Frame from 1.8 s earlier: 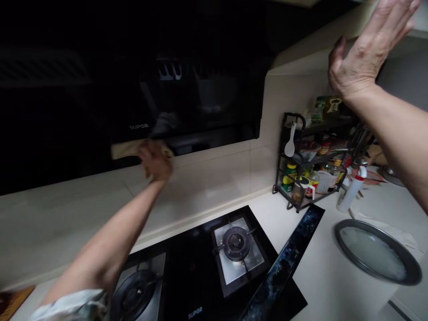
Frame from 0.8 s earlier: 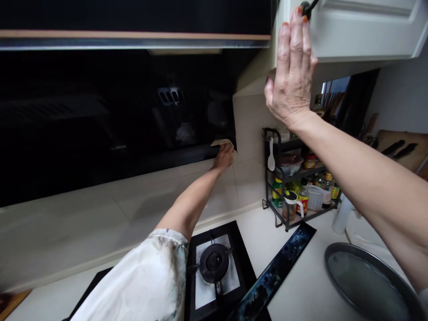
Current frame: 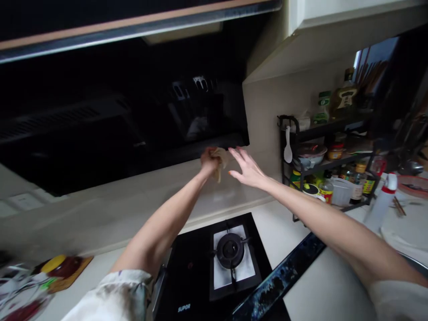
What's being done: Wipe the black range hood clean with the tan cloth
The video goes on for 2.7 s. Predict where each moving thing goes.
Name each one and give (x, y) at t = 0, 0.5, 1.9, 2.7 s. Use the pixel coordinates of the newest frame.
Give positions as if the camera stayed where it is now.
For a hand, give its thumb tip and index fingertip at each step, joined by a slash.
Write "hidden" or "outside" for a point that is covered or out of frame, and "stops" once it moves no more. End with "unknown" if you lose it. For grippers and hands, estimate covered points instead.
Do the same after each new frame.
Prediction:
tan cleaning cloth: (220, 160) (251, 124) (224, 129) (212, 132)
left hand: (219, 157)/(218, 148) (171, 156)/(172, 157) (150, 150)/(155, 155) (151, 150)/(155, 155)
right hand: (231, 168)/(229, 145) (249, 127)/(249, 120) (220, 130)/(224, 124) (215, 135)/(217, 129)

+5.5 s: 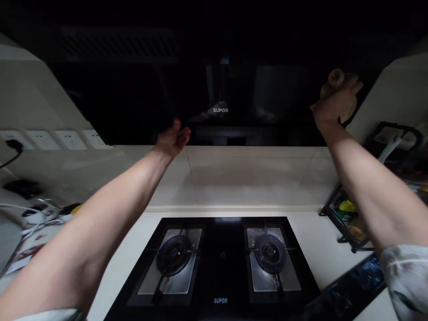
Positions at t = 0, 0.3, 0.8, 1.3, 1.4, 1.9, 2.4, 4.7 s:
tan cleaning cloth: (336, 92) (251, 86) (277, 97) (231, 76) (168, 92) (295, 133) (236, 126) (208, 125)
left hand: (181, 120)/(186, 123) (179, 117)/(184, 119) (180, 118)/(183, 119) (183, 117)/(185, 121) (184, 120)/(184, 118) (179, 119)/(183, 123) (175, 118)/(183, 124) (178, 157)/(166, 138)
right hand: (334, 81)/(340, 71) (238, 93)/(234, 82) (269, 103)/(264, 95) (220, 102)/(211, 89) (172, 120)/(161, 110) (297, 126)/(296, 127) (235, 125)/(229, 119) (190, 118)/(190, 121)

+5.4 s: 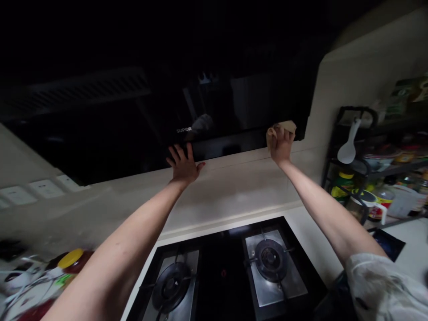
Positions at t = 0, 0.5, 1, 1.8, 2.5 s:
tan cleaning cloth: (281, 132) (260, 128) (197, 143) (278, 191) (405, 304)
left hand: (205, 161)/(186, 143) (205, 162)/(184, 143) (202, 164)/(184, 144) (207, 166)/(187, 149) (371, 275)/(373, 270)
right hand: (274, 134)/(273, 127) (251, 123)/(248, 127) (198, 138)/(201, 137) (289, 195)/(282, 179) outside/(424, 280)

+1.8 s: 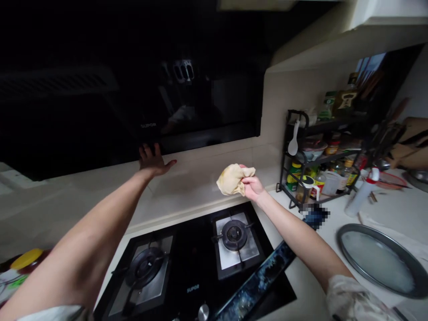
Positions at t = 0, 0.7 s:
tan cleaning cloth: (234, 179) (309, 248)
left hand: (175, 161)/(154, 144) (292, 233)/(294, 230)
right hand: (242, 182)/(239, 170) (333, 251)/(322, 232)

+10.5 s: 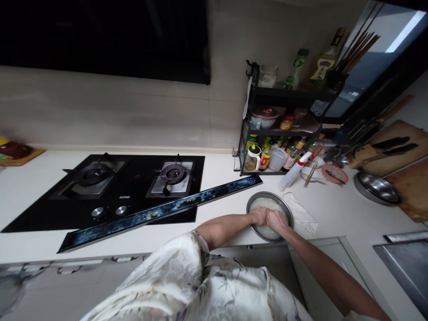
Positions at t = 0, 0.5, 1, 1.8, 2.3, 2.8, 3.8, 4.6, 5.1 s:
tan cleaning cloth: (267, 215) (268, 214) (271, 218) (269, 215) (268, 212) (268, 212) (266, 210) (239, 187) (188, 168)
right hand: (264, 219)/(267, 218) (271, 217)/(266, 213) (266, 225)/(269, 220) (272, 216)/(268, 211) (270, 212)/(268, 209) (270, 211)/(268, 208) (272, 209)/(269, 205) (244, 173)/(247, 175) (189, 150)/(191, 153)

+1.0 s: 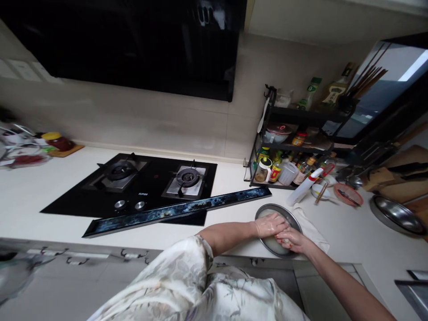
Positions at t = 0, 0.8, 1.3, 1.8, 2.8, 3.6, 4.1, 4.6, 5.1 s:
tan cleaning cloth: (280, 232) (277, 228) (276, 226) (277, 226) (275, 223) (250, 195) (206, 172) (159, 184) hidden
right hand: (275, 238)/(278, 234) (280, 230)/(277, 225) (278, 226)/(277, 223) (279, 225)/(276, 222) (281, 223)/(278, 219) (257, 181)/(258, 184) (210, 156)/(210, 159) (156, 186)/(163, 178) unknown

